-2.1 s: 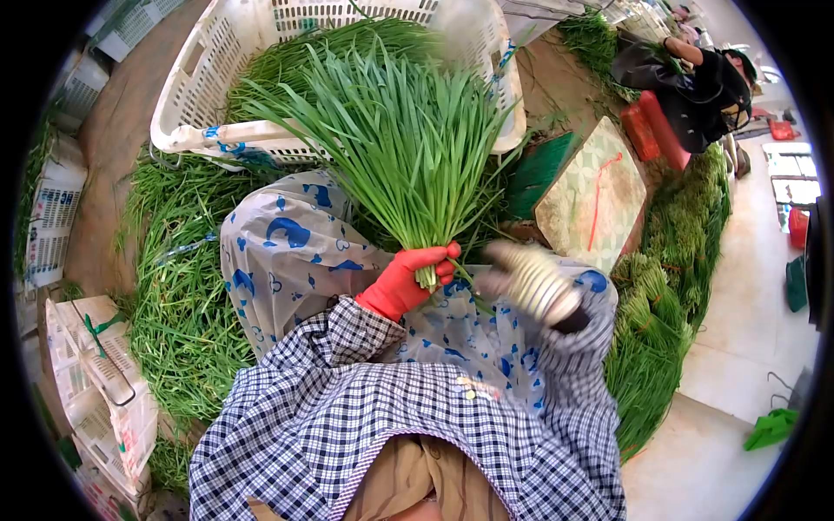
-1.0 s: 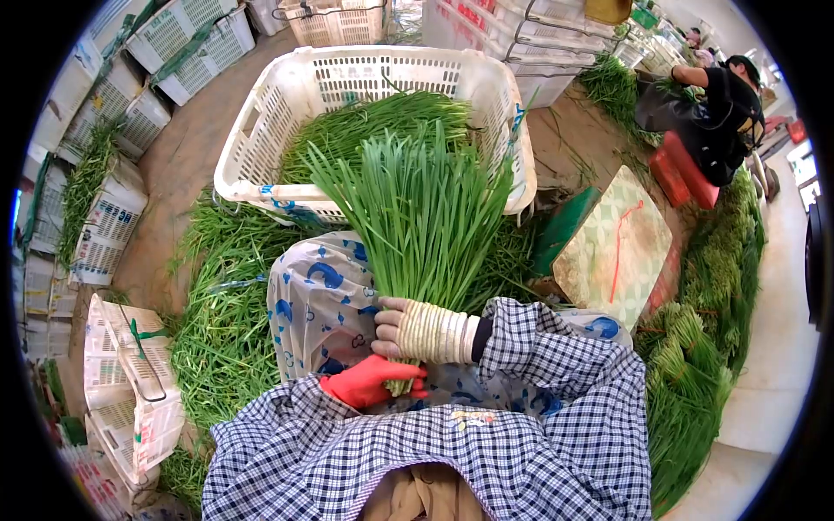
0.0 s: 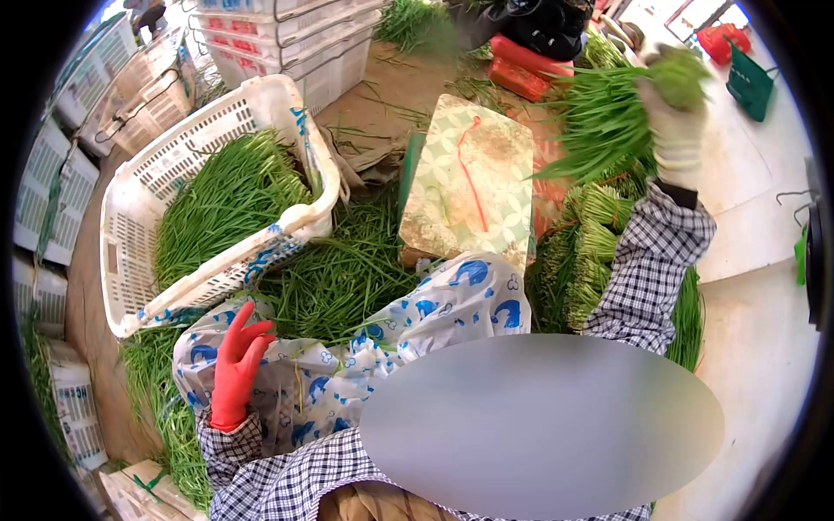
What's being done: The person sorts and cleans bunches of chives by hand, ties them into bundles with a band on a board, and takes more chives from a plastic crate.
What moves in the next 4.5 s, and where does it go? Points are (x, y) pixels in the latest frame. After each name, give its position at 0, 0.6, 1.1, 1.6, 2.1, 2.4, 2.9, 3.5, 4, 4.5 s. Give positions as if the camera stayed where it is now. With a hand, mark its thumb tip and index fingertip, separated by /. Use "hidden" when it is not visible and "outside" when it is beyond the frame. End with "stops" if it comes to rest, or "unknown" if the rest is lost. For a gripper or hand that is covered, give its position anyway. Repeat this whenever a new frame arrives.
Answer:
bunch of green chives: (619, 115) (508, 152) (495, 161) (498, 157) (496, 163) (494, 170) (468, 158) hidden hidden hidden
white plastic crate of chives: (219, 208) (219, 208) (219, 208) (219, 208) (219, 208) (219, 208) (219, 208) (228, 232) (227, 242) (213, 245)
red tying band: (467, 173) (467, 173) (467, 173) (467, 173) (481, 186) (480, 209) (469, 218) stops
left hand: (264, 340)/(250, 305) (340, 304)/(331, 261) (386, 258)/(383, 211) (455, 173)/(459, 129) (465, 174)/(466, 134) (470, 190)/(462, 137) (410, 190)/(410, 138) (125, 255)/(113, 244) (124, 250)/(113, 232) (121, 245)/(109, 230)
right hand: (635, 77)/(650, 53) (461, 146)/(457, 132) (454, 181)/(462, 130) (465, 172)/(466, 140) (486, 208)/(493, 202) (490, 251)/(497, 248) (463, 177)/(456, 145) (198, 249)/(181, 216) (217, 306)/(193, 273) (213, 298)/(193, 267)

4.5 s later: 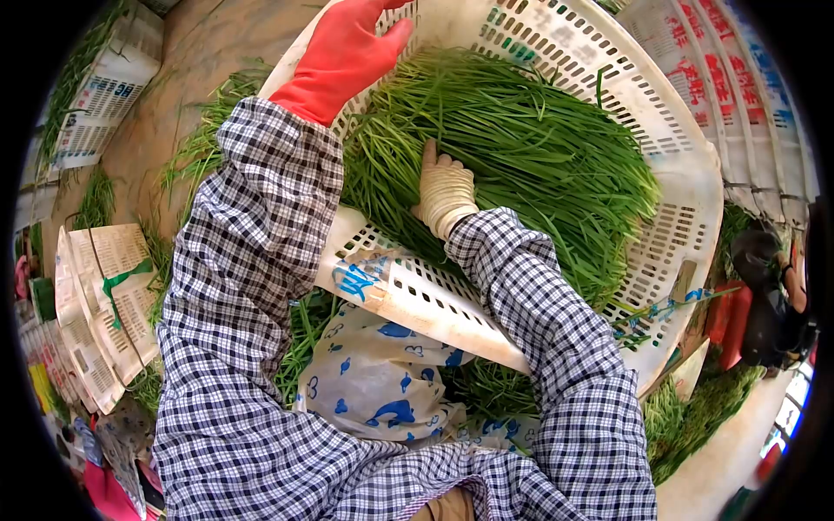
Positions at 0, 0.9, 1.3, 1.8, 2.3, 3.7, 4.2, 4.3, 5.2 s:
bunch of green chives: hidden (535, 194) hidden (519, 511) (489, 422) (502, 476) (448, 494) (447, 482) (434, 460)
white plastic crate of chives: (502, 182) (600, 343) stops
left hand: (416, 22)/outside (440, 207)/(473, 140) unknown
right hand: (421, 209)/(437, 143) (524, 220)/(560, 144) unknown

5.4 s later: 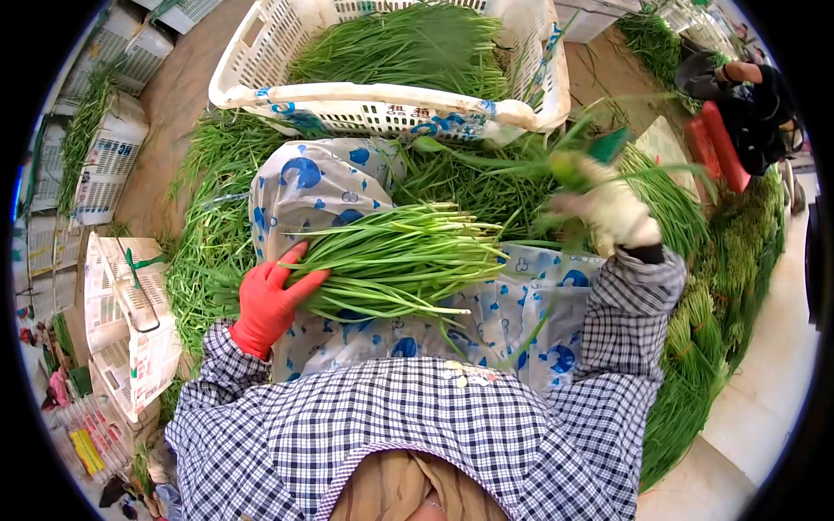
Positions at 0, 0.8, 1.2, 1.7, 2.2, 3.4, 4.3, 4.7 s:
bunch of green chives: (391, 260) (398, 254) (388, 258) (373, 245) (398, 250) (404, 247) (407, 264) (385, 236)
left hand: (297, 287)/(325, 272) (301, 286)/(327, 266) (297, 289)/(323, 263) (295, 293)/(323, 249) (305, 292)/(312, 243) (350, 363)/(368, 310) (340, 371)/(363, 320) (328, 361)/(351, 309)
right hand: (567, 196)/(569, 156) (467, 222)/(473, 211) (488, 240)/(501, 233) (398, 237)/(427, 234) (531, 231)/(522, 204) (473, 222)/(489, 179) (505, 208)/(500, 151) (523, 208)/(516, 193)

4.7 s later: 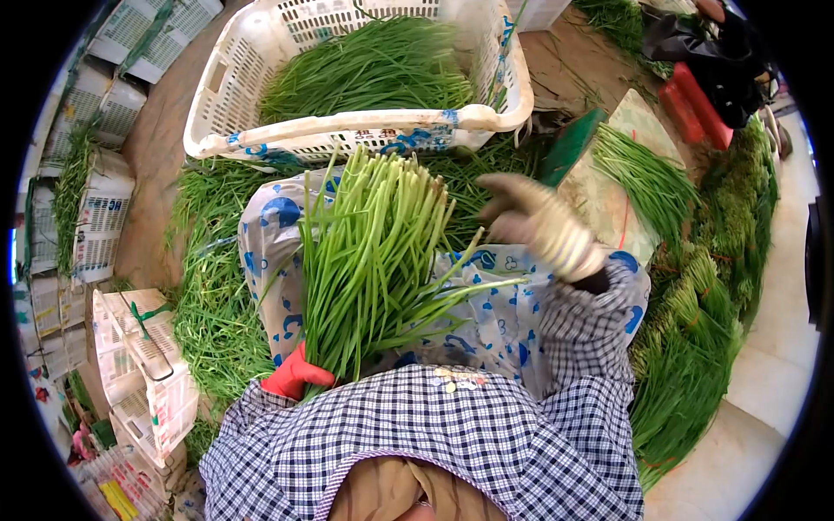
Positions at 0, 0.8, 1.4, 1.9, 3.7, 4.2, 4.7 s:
bunch of green chives: (367, 260) (357, 267) (373, 260) (347, 265) (307, 204) (316, 206) (336, 209)
left hand: (330, 387)/(347, 334) (344, 388)/(352, 330) (342, 379)/(351, 326) (316, 387)/(331, 349) (287, 332)/(305, 331) (291, 323)/(310, 323) (311, 346)/(334, 333)
right hand: (489, 215)/(482, 201) (393, 248)/(395, 186) (413, 210)/(420, 173) (668, 126)/(675, 116) (696, 121)/(695, 109) (613, 165)/(609, 146) (538, 239)/(522, 147)

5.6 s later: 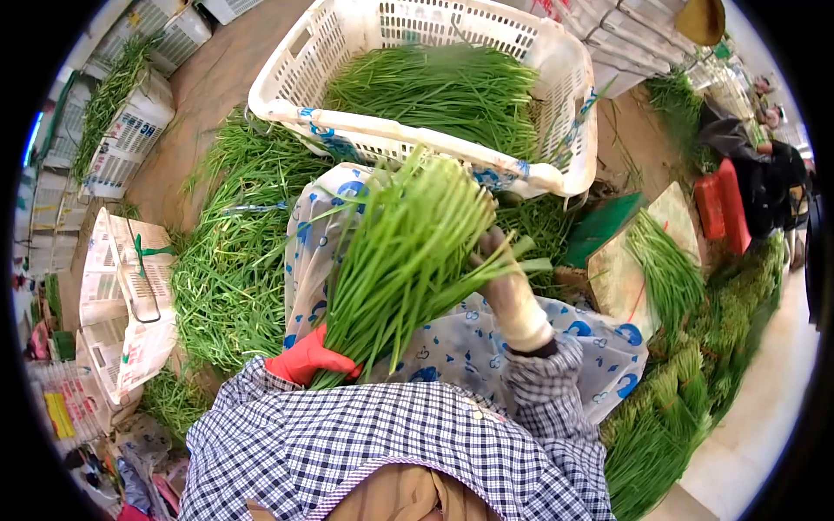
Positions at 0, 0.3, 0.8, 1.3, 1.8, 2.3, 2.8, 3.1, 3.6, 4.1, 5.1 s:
bunch of green chives: (401, 260) (379, 291) (411, 298) (402, 293) (410, 281) (424, 282) (415, 292) (417, 285) (466, 289) (413, 287) (408, 310)
left hand: (352, 370)/(371, 339) (278, 321)/(265, 264) (457, 274)/(470, 214) (420, 228)/(408, 220) (462, 178)/(462, 184) (473, 241)/(479, 160) (477, 248)/(482, 169) (466, 226)/(474, 165) (502, 178)/(513, 102) (460, 194)/(466, 137) (455, 239)/(459, 210)
right hand: (473, 276)/(477, 231) (473, 222)/(432, 206) (500, 229)/(451, 204) (518, 238)/(446, 204) (502, 220)/(454, 206) (502, 218)/(476, 207) (475, 218)/(472, 206) (493, 220)/(491, 208) (585, 196)/(571, 178) (489, 200)/(493, 200) (466, 260)/(465, 265)

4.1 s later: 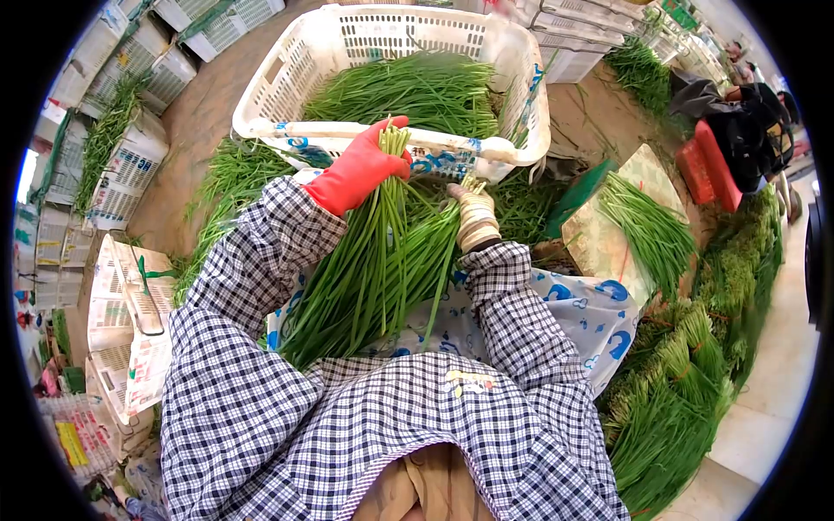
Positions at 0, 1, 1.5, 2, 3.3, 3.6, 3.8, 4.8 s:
bunch of green chives: (384, 267) (391, 299) (399, 291) (467, 188) (408, 292) (416, 281) (428, 281) (441, 287)
left hand: (407, 169)/(409, 121) (422, 222)/(425, 197) (433, 237)/(446, 210) (204, 7)/outside (438, 237)/(442, 197) (398, 301)/(418, 283) (404, 299)/(432, 282) (412, 312)/(439, 280)
right hand: (449, 182)/(455, 183) (444, 248)/(446, 255) (453, 219)/(445, 207) (707, 151)/(701, 127) (475, 238)/(467, 218) (464, 234)/(464, 201) (483, 244)/(496, 190) (512, 152)/(502, 128)

